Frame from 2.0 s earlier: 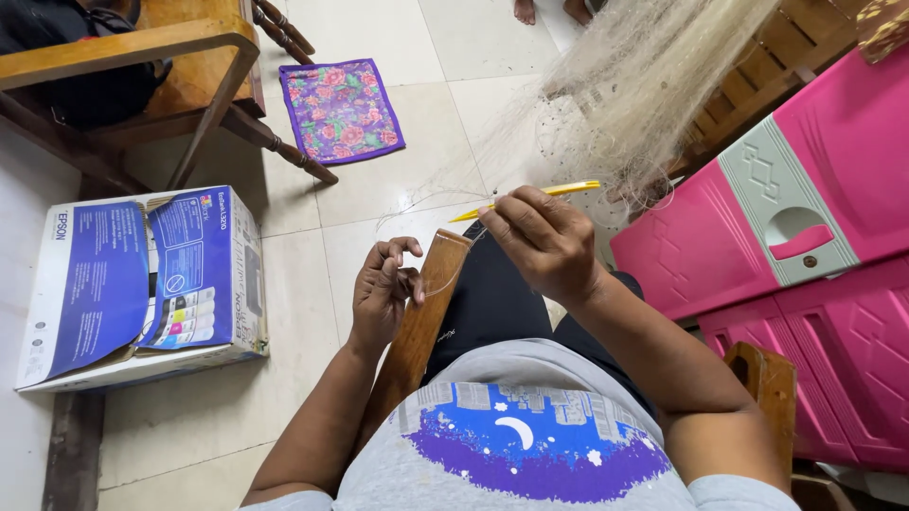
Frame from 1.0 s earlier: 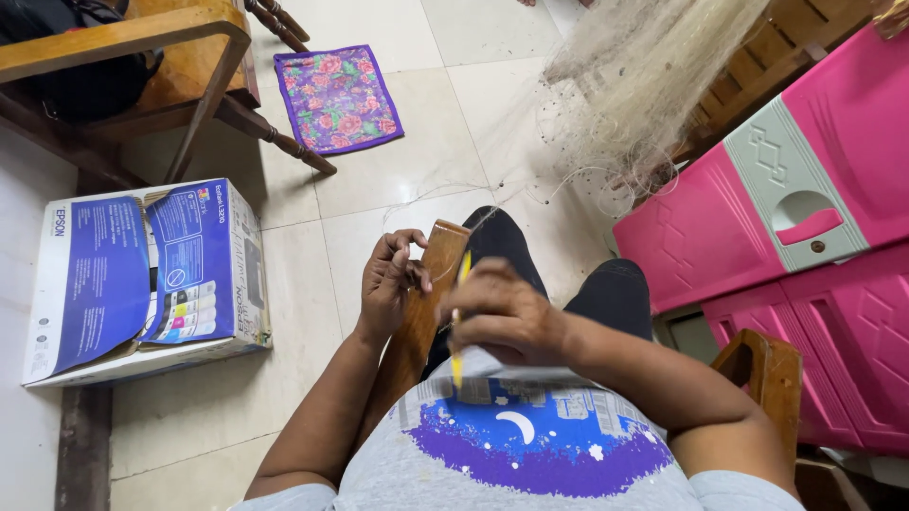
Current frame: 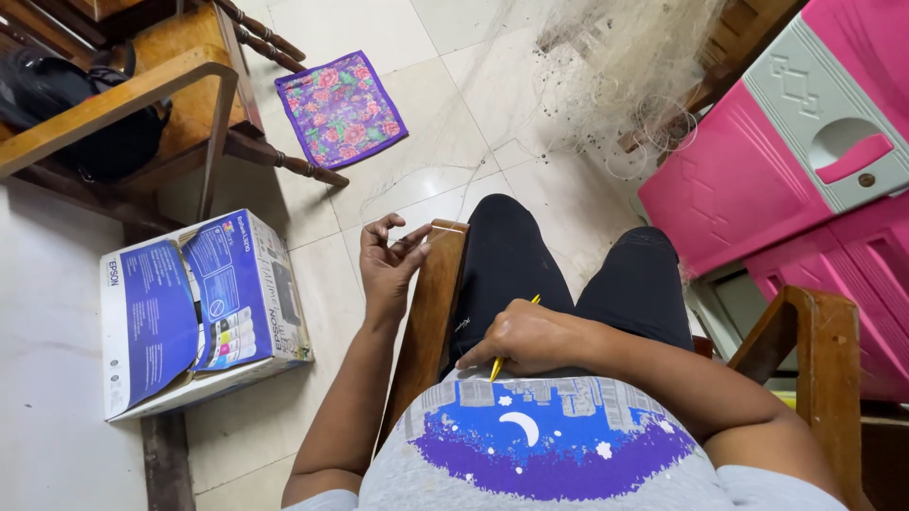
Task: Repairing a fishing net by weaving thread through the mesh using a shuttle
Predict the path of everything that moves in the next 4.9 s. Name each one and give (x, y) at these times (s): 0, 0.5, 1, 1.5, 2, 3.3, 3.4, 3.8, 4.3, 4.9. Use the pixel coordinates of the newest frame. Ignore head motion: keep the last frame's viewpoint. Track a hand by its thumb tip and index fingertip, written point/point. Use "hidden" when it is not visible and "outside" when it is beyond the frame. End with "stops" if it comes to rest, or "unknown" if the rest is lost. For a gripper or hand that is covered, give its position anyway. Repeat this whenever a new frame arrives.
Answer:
yellow netting shuttle: (514, 338) (499, 253) (474, 251) (470, 288) (547, 301) (617, 319) (620, 318) (571, 301) (522, 265) (526, 290)
translucent nylon fishing net: (614, 74) (605, 68) (602, 68) (600, 73) (598, 75) (602, 78) (598, 77) (603, 75) (597, 85) (600, 93)
left hand: (428, 246)/(388, 236) (413, 296)/(409, 258) (437, 318)/(432, 267) (420, 293)/(445, 265) (482, 287)/(454, 268) (388, 244)/(428, 248) (407, 244)/(434, 251) (475, 248)/(437, 247) (494, 281)/(458, 271) (475, 293)/(453, 284)
right hand: (498, 361)/(461, 368) (501, 241)/(477, 243) (477, 247)/(469, 246) (468, 279)/(471, 274) (560, 296)/(549, 303) (573, 324)/(552, 323) (573, 326)/(556, 322) (525, 321)/(519, 324) (487, 272)/(486, 258) (497, 282)/(493, 294)

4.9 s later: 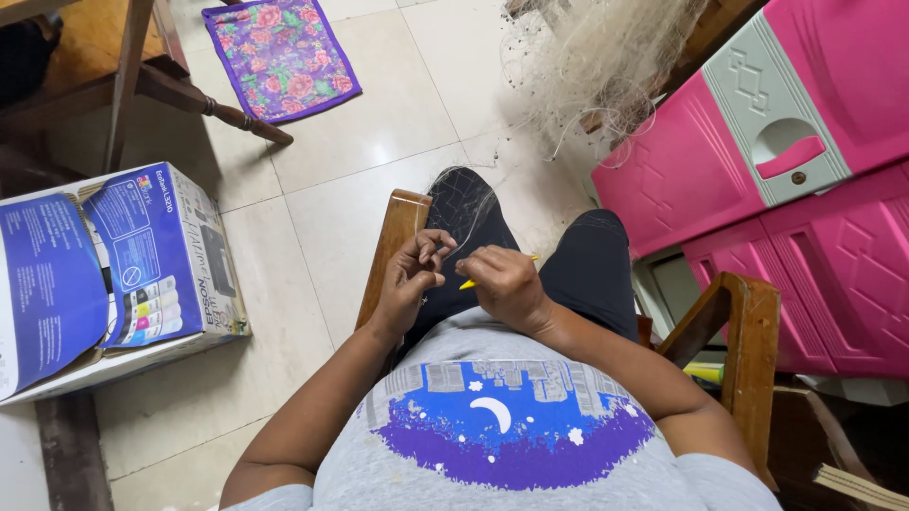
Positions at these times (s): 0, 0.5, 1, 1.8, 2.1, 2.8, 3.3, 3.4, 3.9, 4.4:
yellow netting shuttle: (497, 273) (503, 275) (520, 277) (497, 309) (502, 308) (537, 223) (519, 230) (517, 231) (499, 242) (521, 267)
left hand: (444, 273)/(419, 263) (436, 276)/(413, 261) (423, 276)/(406, 258) (447, 277)/(425, 273) (472, 258)/(431, 269) (456, 238)/(434, 259) (462, 241)/(438, 252) (466, 242)/(440, 255) (467, 238)/(445, 250) (469, 237)/(438, 252)
right hand: (467, 263)/(463, 276) (470, 270)/(467, 281) (485, 278)/(486, 286) (464, 301)/(470, 316) (465, 305)/(466, 313) (497, 235)/(491, 196) (504, 241)/(518, 244) (504, 242)/(517, 245) (471, 258)/(460, 251) (540, 285)/(532, 284)

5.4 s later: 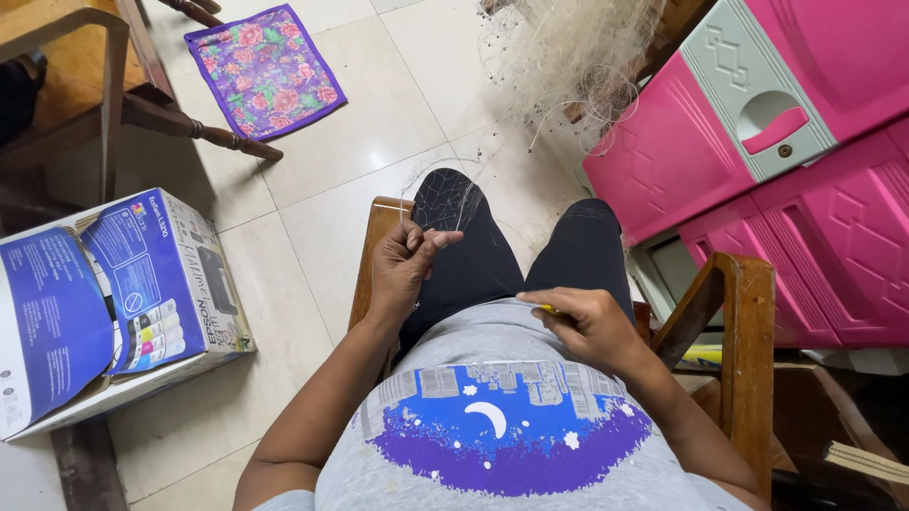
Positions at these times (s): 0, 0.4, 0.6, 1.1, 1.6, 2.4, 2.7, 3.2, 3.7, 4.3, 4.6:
yellow netting shuttle: (554, 308) (578, 309) (587, 282) (508, 329) (495, 332) (472, 237) (474, 226) (458, 244) (439, 261) (509, 244) (498, 284)
left hand: (447, 236)/(413, 249) (440, 232)/(406, 240) (436, 231)/(405, 245) (466, 267)/(430, 265) (446, 245)/(422, 256) (438, 249)/(415, 253) (437, 251)/(416, 253) (443, 247)/(416, 254) (437, 243)/(413, 260) (422, 234)/(398, 253) (422, 234)/(398, 252)
right hand: (534, 309)/(518, 294) (551, 303)/(542, 296) (567, 278)/(555, 273) (481, 334)/(451, 324) (481, 338)/(437, 338) (459, 238)/(451, 240) (462, 239)/(453, 242) (443, 266)/(443, 250) (452, 300)/(436, 296) (512, 250)/(500, 248) (472, 293)/(459, 281)

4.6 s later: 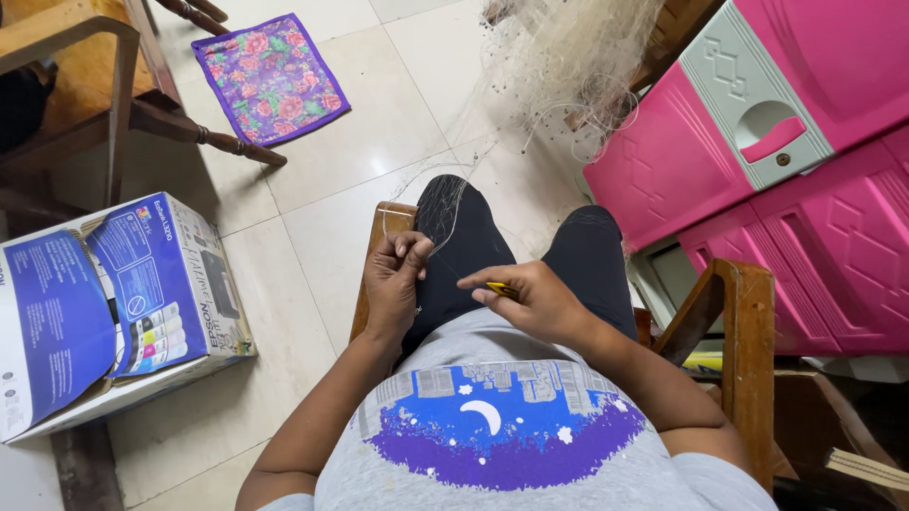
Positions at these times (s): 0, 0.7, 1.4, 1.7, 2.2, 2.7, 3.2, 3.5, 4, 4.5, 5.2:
yellow netting shuttle: (503, 288) (567, 263) (539, 228) (534, 226) (472, 226) (456, 223) (455, 253) (457, 252) (495, 239) (525, 276) (568, 284)
translucent nylon fishing net: (565, 71) (566, 70) (564, 69) (565, 65) (563, 69) (564, 65) (565, 68) (566, 63) (560, 67) (544, 66) (546, 60)
left hand: (427, 238)/(403, 255) (419, 239)/(394, 250) (403, 239)/(404, 235) (403, 242)/(407, 234) (388, 239)/(400, 237) (389, 244)/(399, 261) (382, 244)/(393, 268) (382, 245)/(391, 266) (373, 253)/(365, 267) (373, 256)/(345, 275) (376, 240)/(332, 257)
right hand: (477, 296)/(464, 285) (526, 265)/(516, 261) (511, 225)/(502, 224) (509, 225)/(500, 226) (492, 236)/(464, 226) (451, 237)/(440, 241) (447, 257)/(449, 252) (444, 264)/(443, 249) (515, 239)/(511, 242) (513, 284)/(502, 275) (544, 285)/(531, 279)

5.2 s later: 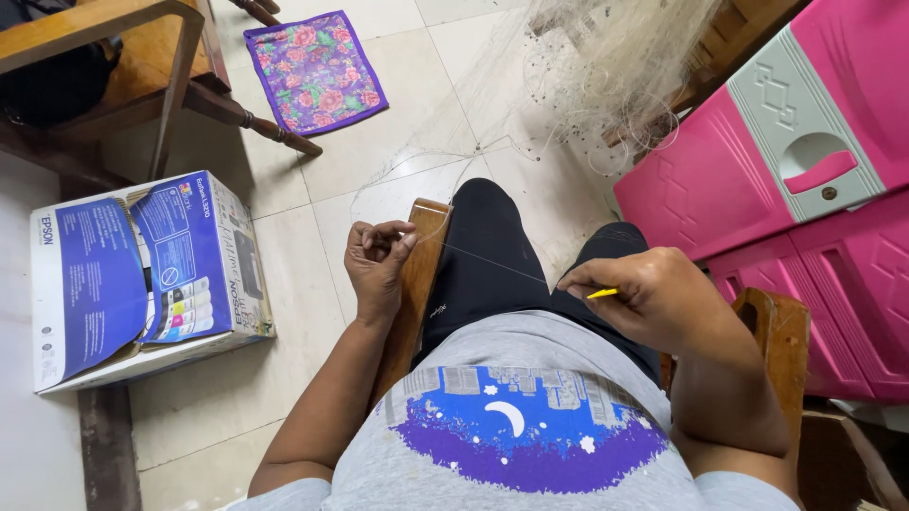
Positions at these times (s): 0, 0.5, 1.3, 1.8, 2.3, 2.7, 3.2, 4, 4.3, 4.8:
yellow netting shuttle: (608, 292) (631, 245) (510, 231) (500, 233) (499, 233) (501, 232) (499, 237) (505, 258) (591, 279) (572, 343)
translucent nylon fishing net: (604, 71) (611, 70) (617, 76) (618, 77) (620, 79) (618, 80) (617, 80) (626, 72) (622, 76) (621, 86)
left hand: (415, 233)/(371, 245) (433, 235)/(387, 253) (450, 248)/(420, 257) (457, 250)/(429, 258) (462, 251)/(436, 260) (462, 250)/(437, 259) (468, 255)/(441, 260) (467, 235)/(441, 246) (456, 229)/(430, 242) (485, 249)/(453, 255)
right hand: (583, 291)/(570, 285) (564, 253)/(556, 253) (487, 232)/(477, 231) (479, 235)/(487, 232) (481, 237)/(492, 235) (486, 235)/(498, 236) (484, 240)/(495, 242) (509, 271)/(513, 262) (588, 282)/(581, 282) (536, 335)/(524, 329)

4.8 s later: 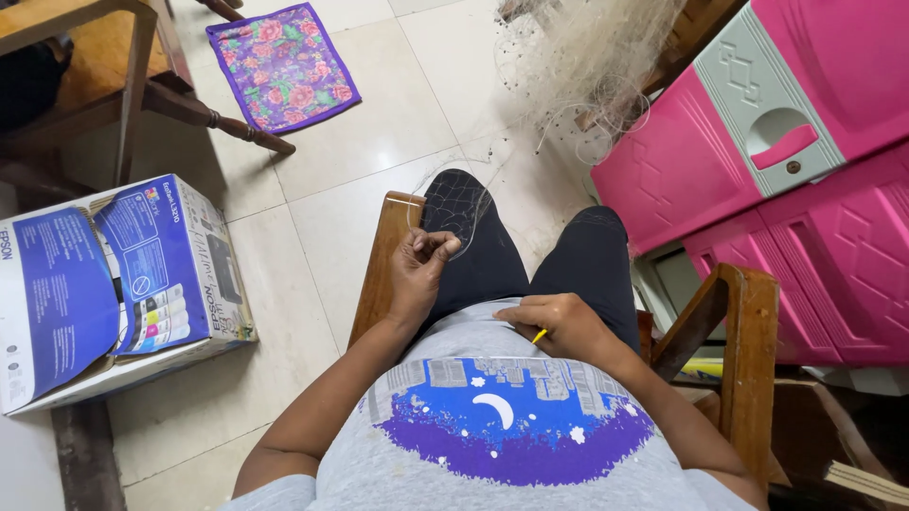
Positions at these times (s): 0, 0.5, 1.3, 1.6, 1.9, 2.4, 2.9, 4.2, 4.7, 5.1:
yellow netting shuttle: (547, 329) (554, 324) (551, 326) (556, 327) (584, 309) (598, 286) (536, 330) (481, 236) (467, 249) (458, 258)
left hand: (457, 241)/(425, 248) (452, 240)/(427, 243) (469, 247)/(437, 241) (471, 242)/(435, 234) (467, 243)/(431, 235) (462, 242)/(435, 238) (485, 268)/(448, 248) (448, 253)/(424, 248) stops
right hand: (511, 323)/(499, 318) (525, 316)/(514, 310) (528, 325)/(520, 320) (529, 324)/(523, 320) (547, 305)/(536, 299) (567, 281)/(557, 276) (498, 332)/(480, 327) (485, 231)/(471, 234) (470, 251)/(471, 246) (458, 258)/(452, 254)

